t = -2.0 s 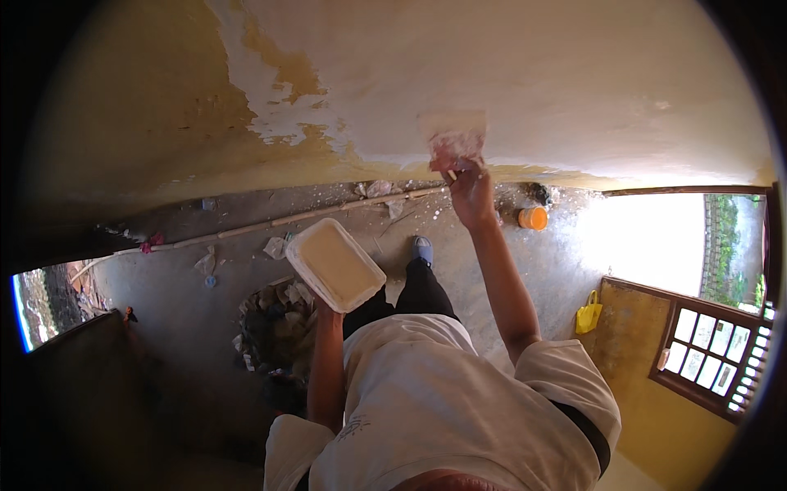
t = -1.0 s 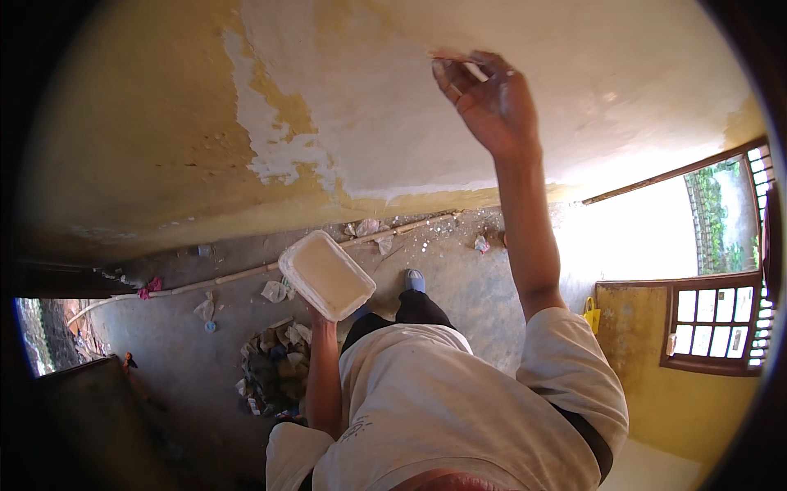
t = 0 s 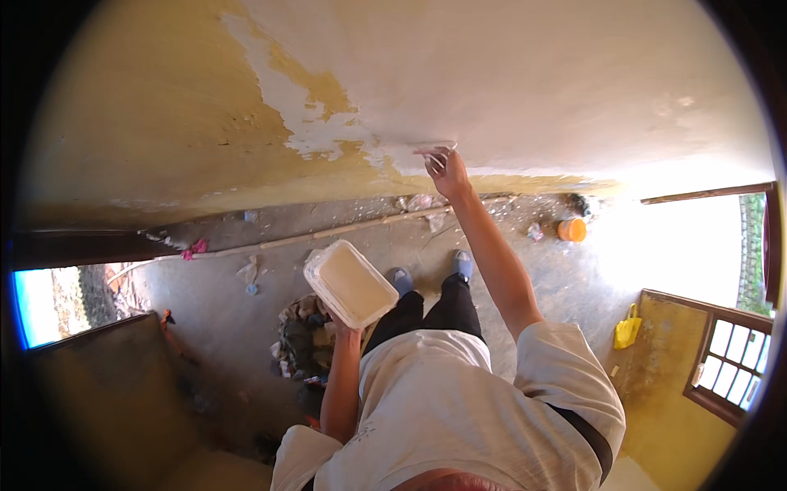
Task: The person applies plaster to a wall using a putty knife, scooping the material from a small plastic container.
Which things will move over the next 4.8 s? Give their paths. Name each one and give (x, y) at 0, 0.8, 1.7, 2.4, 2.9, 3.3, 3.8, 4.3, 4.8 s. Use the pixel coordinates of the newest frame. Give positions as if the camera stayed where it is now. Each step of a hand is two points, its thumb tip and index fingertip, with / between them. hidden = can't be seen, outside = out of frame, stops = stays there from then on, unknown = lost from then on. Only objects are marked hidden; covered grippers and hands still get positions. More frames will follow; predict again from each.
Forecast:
white rectangular plastic container: (350, 284) (392, 252) (457, 280) (470, 282) (475, 278) (479, 279) (483, 281) (493, 252) (453, 293)
plaster-covered putty knife: (435, 149) (520, 222) (522, 164) (515, 197) (524, 161) (543, 166) (537, 174) (624, 111) (520, 206)
left hand: (324, 289)/(343, 268) (364, 248)/(387, 229) (442, 267)/(452, 242) (459, 264)/(468, 244) (463, 261)/(476, 241) unknown
right hand: (443, 147)/(432, 145) (531, 233)/(525, 223) (528, 169)/(520, 165) (516, 199)/(514, 194) (523, 162)/(518, 160) (554, 186)/(545, 176) (538, 183)/(534, 176) (639, 126)/(634, 121) (532, 210)/(522, 209)

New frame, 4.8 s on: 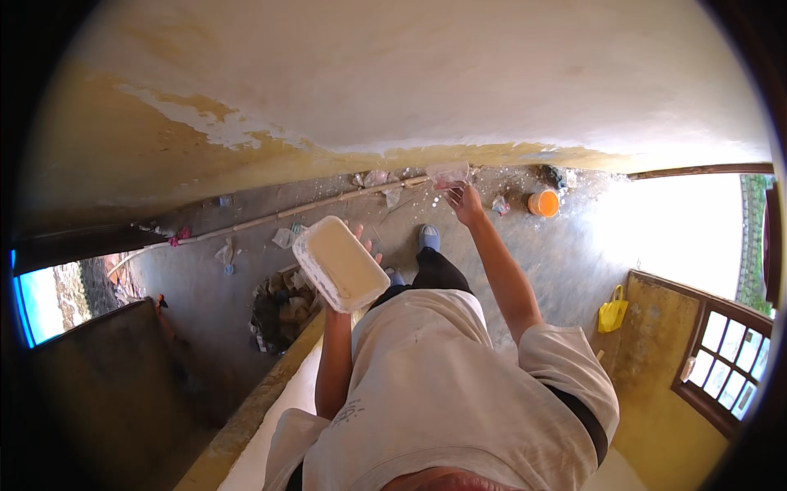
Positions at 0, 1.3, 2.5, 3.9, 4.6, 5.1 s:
white rectangular plastic container: (341, 264) (329, 272) (459, 281) (514, 261) (511, 252) (517, 254)
plaster-covered putty knife: (448, 176) (460, 64) (488, 271) (549, 255) (534, 255) (525, 268)
left hand: (317, 254)/(341, 226) (298, 277)/(320, 243) (427, 267)/(461, 249) (496, 248)/(518, 231) (485, 244)/(514, 226) (489, 248)/(517, 232)
right hand: (461, 179)/(450, 179) (488, 107)/(469, 100) (492, 277)/(496, 262) (554, 259)/(556, 244) (540, 268)/(542, 247) (535, 278)/(538, 259)

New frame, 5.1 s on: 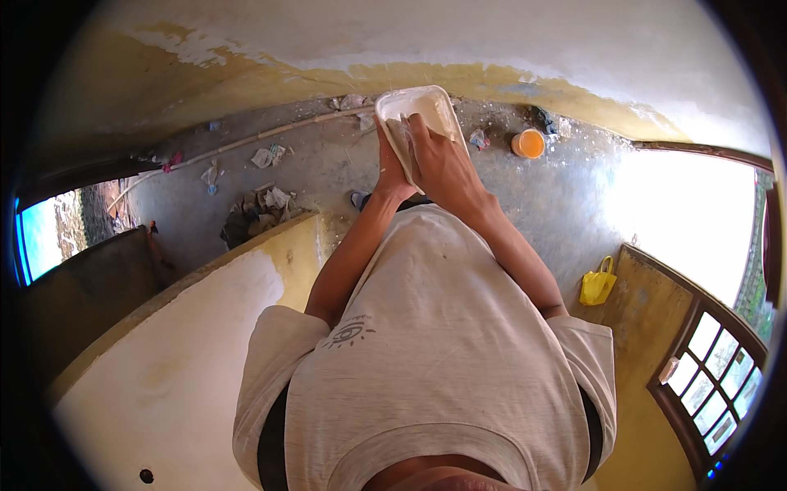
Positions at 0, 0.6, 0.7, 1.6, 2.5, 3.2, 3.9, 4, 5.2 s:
white rectangular plastic container: (418, 133) (414, 142) (417, 138) (419, 143) (407, 140) (404, 142) (405, 145) (405, 146) (414, 146)
plaster-covered putty knife: (406, 133) (427, 121) (408, 132) (424, 114) (416, 117) (405, 129) (424, 133) (428, 133) (445, 130)
left hand: (380, 120)/(419, 108) (381, 122)/(415, 109) (381, 122)/(414, 109) (380, 119)/(421, 106) (375, 123)/(413, 106) (373, 132)/(404, 114) (377, 131)/(407, 114) (377, 130)/(408, 113) (370, 127)/(416, 111)
right hand: (422, 147)/(422, 123) (430, 142)/(431, 115) (422, 146)/(424, 115) (432, 121)/(436, 107) (422, 132)/(425, 109) (414, 149)/(418, 120) (433, 155)/(437, 125) (436, 154)/(440, 125) (458, 134)/(459, 118)

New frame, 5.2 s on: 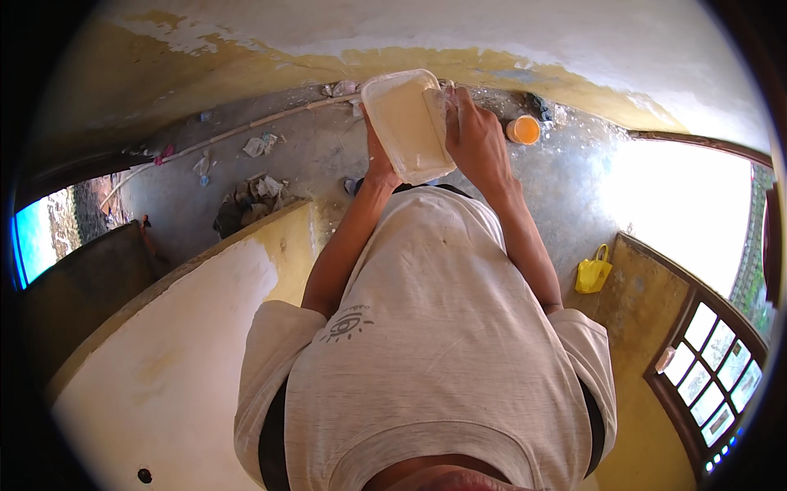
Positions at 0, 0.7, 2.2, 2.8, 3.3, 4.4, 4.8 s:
white rectangular plastic container: (408, 126) (405, 124) (355, 114) (298, 115) (272, 122) (275, 129) (268, 129)
plaster-covered putty knife: (440, 109) (430, 107) (354, 92) (276, 106) (269, 98) (268, 123) (261, 116)
left hand: (362, 107)/(410, 91) (379, 109)/(409, 93) (327, 95)/(365, 80) (273, 102)/(301, 87) (238, 109)/(279, 90) (242, 118)/(283, 99) (243, 116)/(273, 98)
right hand: (454, 113)/(455, 97) (428, 115)/(433, 99) (360, 99)/(358, 79) (278, 107)/(283, 91) (273, 100)/(274, 83) (273, 125)/(274, 108) (264, 117)/(267, 104)

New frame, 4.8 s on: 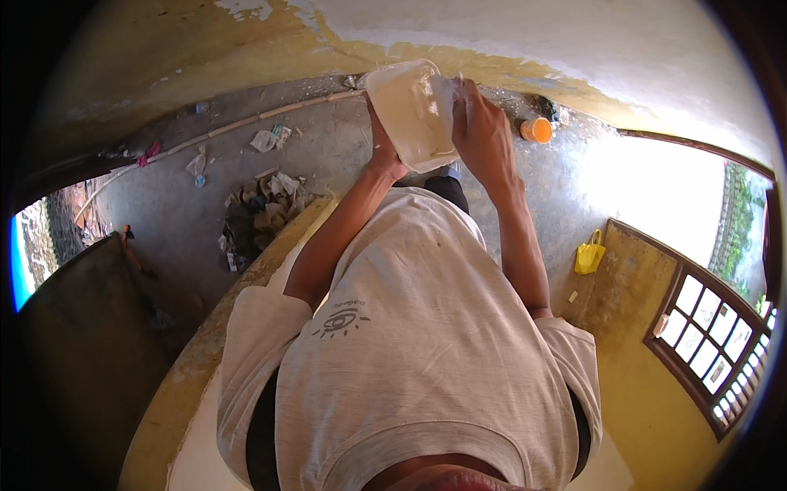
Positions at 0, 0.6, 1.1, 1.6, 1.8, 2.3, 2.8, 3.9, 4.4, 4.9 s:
white rectangular plastic container: (413, 115) (410, 118) (420, 129) (417, 130) (418, 129) (406, 122) (409, 129) (421, 118) (487, 114) (552, 119)
plaster-covered putty knife: (448, 102) (436, 101) (428, 92) (427, 91) (451, 96) (441, 114) (440, 115) (446, 107) (539, 108) (582, 124)
left hand: (380, 93)/(420, 82) (386, 94)/(423, 86) (380, 99)/(427, 90) (383, 101)/(427, 93) (380, 101)/(426, 93) (373, 98)/(408, 87) (373, 101)/(419, 92) (395, 95)/(429, 88) (465, 86)/(498, 87) (543, 97)/(563, 104)
right hand: (456, 104)/(459, 92) (446, 103)/(446, 89) (436, 92)/(439, 84) (435, 94)/(436, 80) (456, 93)/(457, 82) (457, 121)/(461, 108) (454, 124)/(454, 110) (456, 114)/(454, 101) (556, 114)/(553, 107) (589, 129)/(587, 120)

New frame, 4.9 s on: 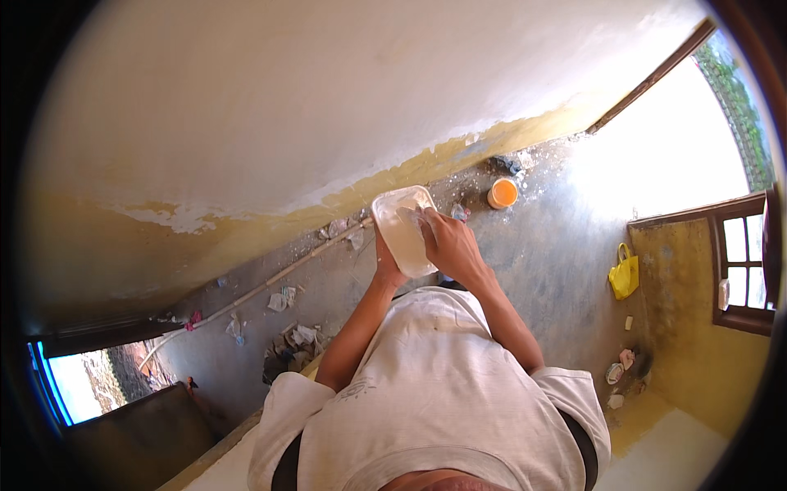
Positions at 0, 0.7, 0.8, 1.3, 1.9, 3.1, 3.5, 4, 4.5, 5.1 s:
white rectangular plastic container: (407, 231) (449, 197) (456, 187) (438, 163) (358, 176) (370, 168) stops
plaster-covered putty knife: (418, 225) (471, 186) (485, 170) (483, 124) outside outside (347, 13) outside outside (406, 8)
left hand: (384, 218)/(414, 206) (423, 182)/(451, 170) (430, 177)/(458, 159) (409, 152)/(434, 137) (328, 173)/(348, 155) (339, 163)/(360, 148) stops
right hand: (428, 224)/(426, 214) (481, 187)/(475, 176) (504, 169)/(494, 162) (508, 136)/(501, 122) outside outside (353, 40)/(349, 12) outside outside (416, 34)/(416, 17)

